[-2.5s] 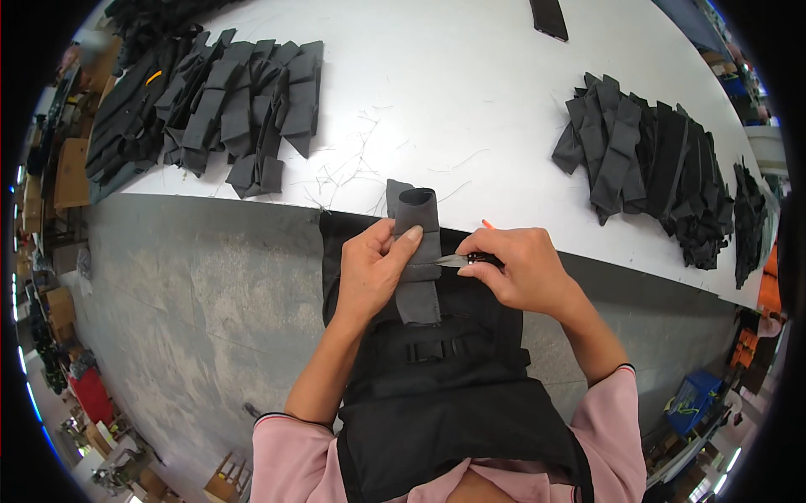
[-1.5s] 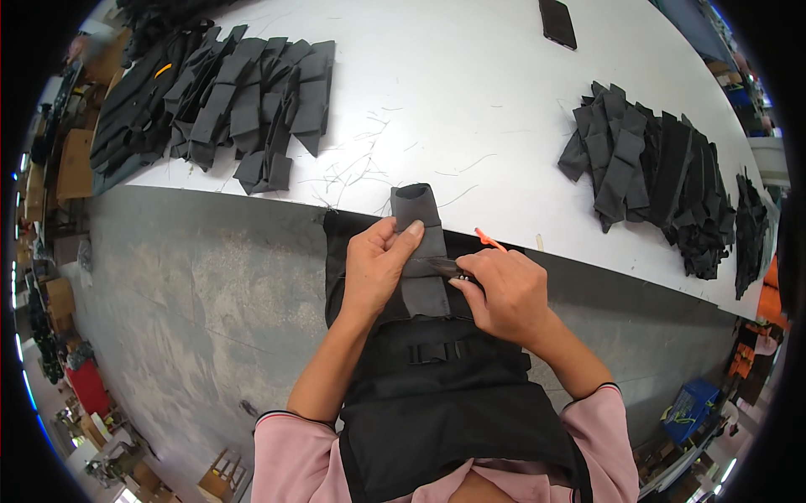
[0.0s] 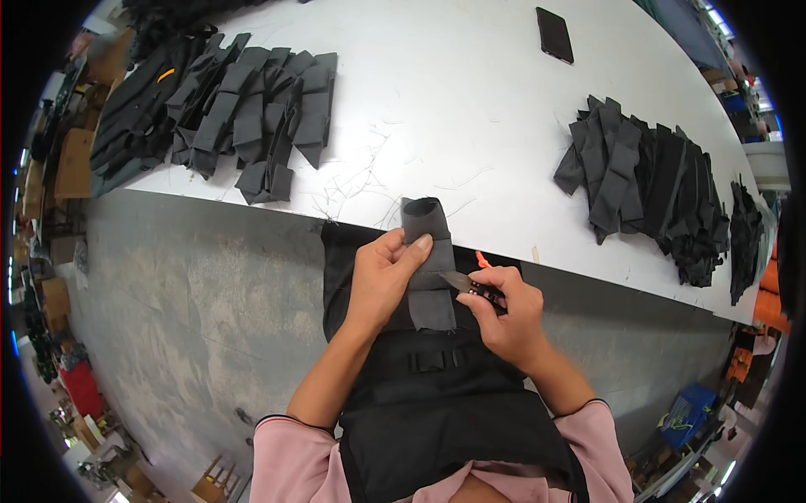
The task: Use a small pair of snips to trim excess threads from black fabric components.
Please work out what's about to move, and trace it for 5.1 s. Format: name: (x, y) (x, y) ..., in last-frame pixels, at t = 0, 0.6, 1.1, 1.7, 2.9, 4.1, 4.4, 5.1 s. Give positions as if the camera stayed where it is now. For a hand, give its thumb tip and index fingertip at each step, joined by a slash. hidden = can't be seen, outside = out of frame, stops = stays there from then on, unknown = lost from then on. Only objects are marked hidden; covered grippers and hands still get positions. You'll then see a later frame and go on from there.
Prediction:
small snips with orange ribbon: (471, 287) (562, 214) (601, 210) (533, 221) (490, 238) (470, 257) (464, 265) (465, 268)
black fabric strip with pockets: (429, 264) (268, 103) stops
black fabric strip with pockets: (617, 176) (617, 176) (613, 165) (509, 173) (437, 249) (429, 272) stops
left hand: (426, 234)/(433, 235) (211, 166)/(239, 138) (315, 162)/(322, 133) (520, 235)/(496, 166) (420, 195)/(426, 234) (430, 208)/(431, 249) (432, 211)/(431, 251) (435, 214)/(433, 255)
right hand: (458, 290)/(472, 278) (546, 202)/(538, 202) (601, 184)/(629, 175) (504, 216)/(508, 202) (475, 251)/(494, 214) (487, 261)/(484, 243) (480, 271)/(474, 254) (485, 276)/(482, 266)

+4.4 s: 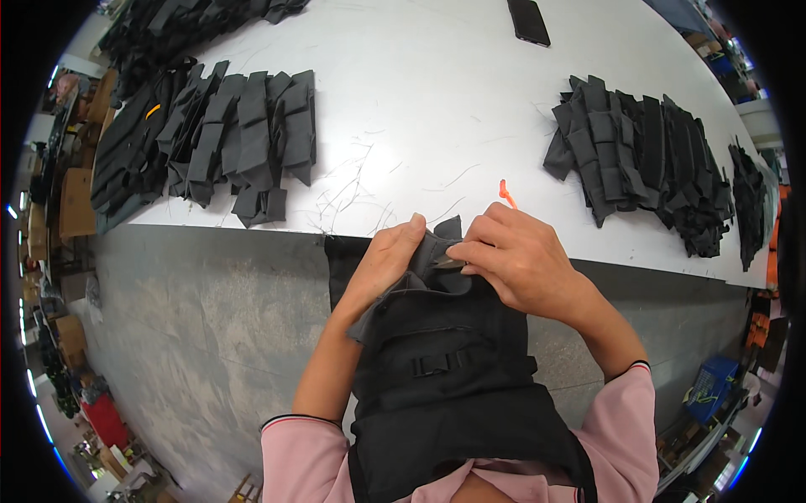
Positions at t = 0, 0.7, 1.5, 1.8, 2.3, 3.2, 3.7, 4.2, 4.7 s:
small snips with orange ribbon: (453, 263) (456, 266) (452, 286) (503, 252) (486, 249) (463, 258) (461, 258) (464, 260) (445, 267)
black fabric strip with pockets: (419, 274) (419, 276) (450, 248) (493, 218) (457, 237) (422, 213) (421, 213) (426, 213) (387, 204)
left hand: (418, 213)/(424, 252) (422, 216)/(427, 256) (412, 216)/(417, 234) (460, 208)/(457, 187) (435, 236)/(440, 215) (443, 251)/(421, 226) (440, 254)/(410, 221) (442, 255)/(409, 219) (385, 208)/(416, 197)
right hand: (471, 267)/(462, 252) (477, 272)/(472, 262) (440, 291)/(442, 262) (491, 249)/(490, 236) (471, 239)/(473, 246) (471, 271)/(469, 243) (470, 271)/(468, 247) (480, 268)/(471, 251) (437, 274)/(442, 254)

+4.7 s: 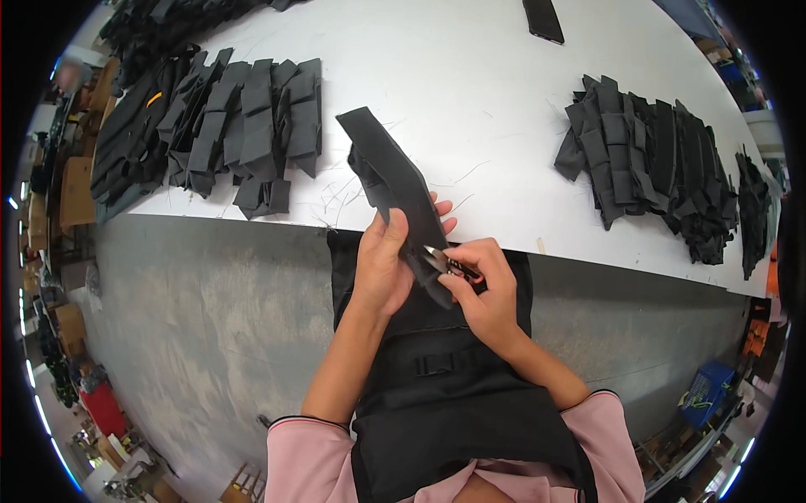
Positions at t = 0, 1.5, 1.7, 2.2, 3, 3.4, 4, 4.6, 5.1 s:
small snips with orange ribbon: (453, 267) (451, 277) (445, 278) (450, 253) (475, 254) (478, 263) (454, 274) (430, 289) (425, 286)
black fabric strip with pockets: (398, 201) (399, 208) (401, 209) (403, 206) (413, 219) (420, 226) (397, 228) (414, 237) (418, 239)
left hand: (394, 204)/(425, 193) (379, 209)/(414, 189) (382, 212)/(417, 191) (394, 222)/(409, 201) (389, 219)/(406, 206) (397, 223)/(416, 214) (403, 233)/(402, 257) (417, 234)/(425, 265) (426, 244)/(427, 268)
right hand: (445, 274)/(450, 253) (462, 286)/(462, 271) (456, 287)/(455, 275) (451, 260)/(456, 241) (472, 261)/(479, 245) (474, 267)/(480, 251) (440, 280)/(443, 263) (428, 292)/(430, 276) (432, 292)/(431, 281)

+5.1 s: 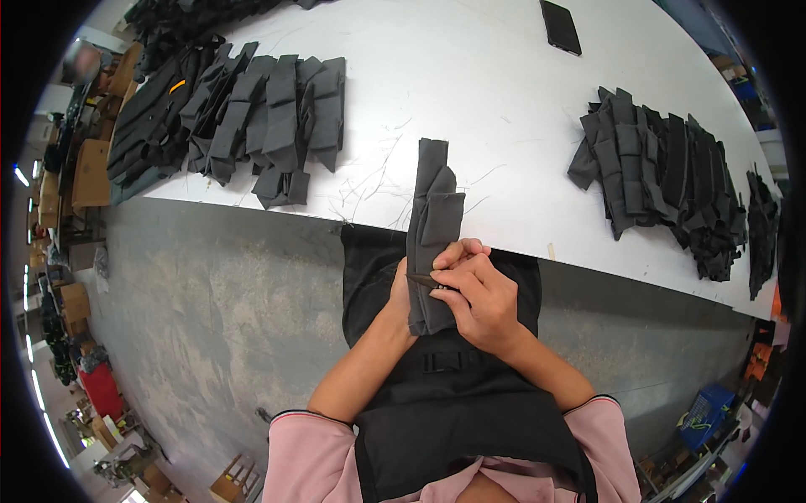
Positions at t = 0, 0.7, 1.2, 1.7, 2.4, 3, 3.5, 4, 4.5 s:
small snips with orange ribbon: (437, 283) (487, 270) (486, 238) (485, 242) (511, 213) (509, 229) (520, 232) (523, 235) (511, 231)
black fabric strip with pockets: (433, 236) (429, 235) (436, 246) (440, 251) (448, 278) (431, 298) (430, 296) (445, 238) (441, 231)
left hand: (440, 242)/(440, 265) (436, 230)/(442, 222) (445, 243)/(447, 240) (453, 250)/(454, 244) (443, 258)/(472, 226) (442, 250)/(475, 232) (448, 255)/(476, 237) (456, 263)/(466, 229) (450, 258)/(464, 224)
right hand: (443, 290)/(444, 277) (477, 279)/(485, 251) (489, 249)/(491, 230) (484, 250)/(489, 228) (482, 228)/(479, 221) (518, 242)/(504, 217) (523, 244)/(516, 217) (512, 248)/(512, 235) (503, 236)/(509, 221)

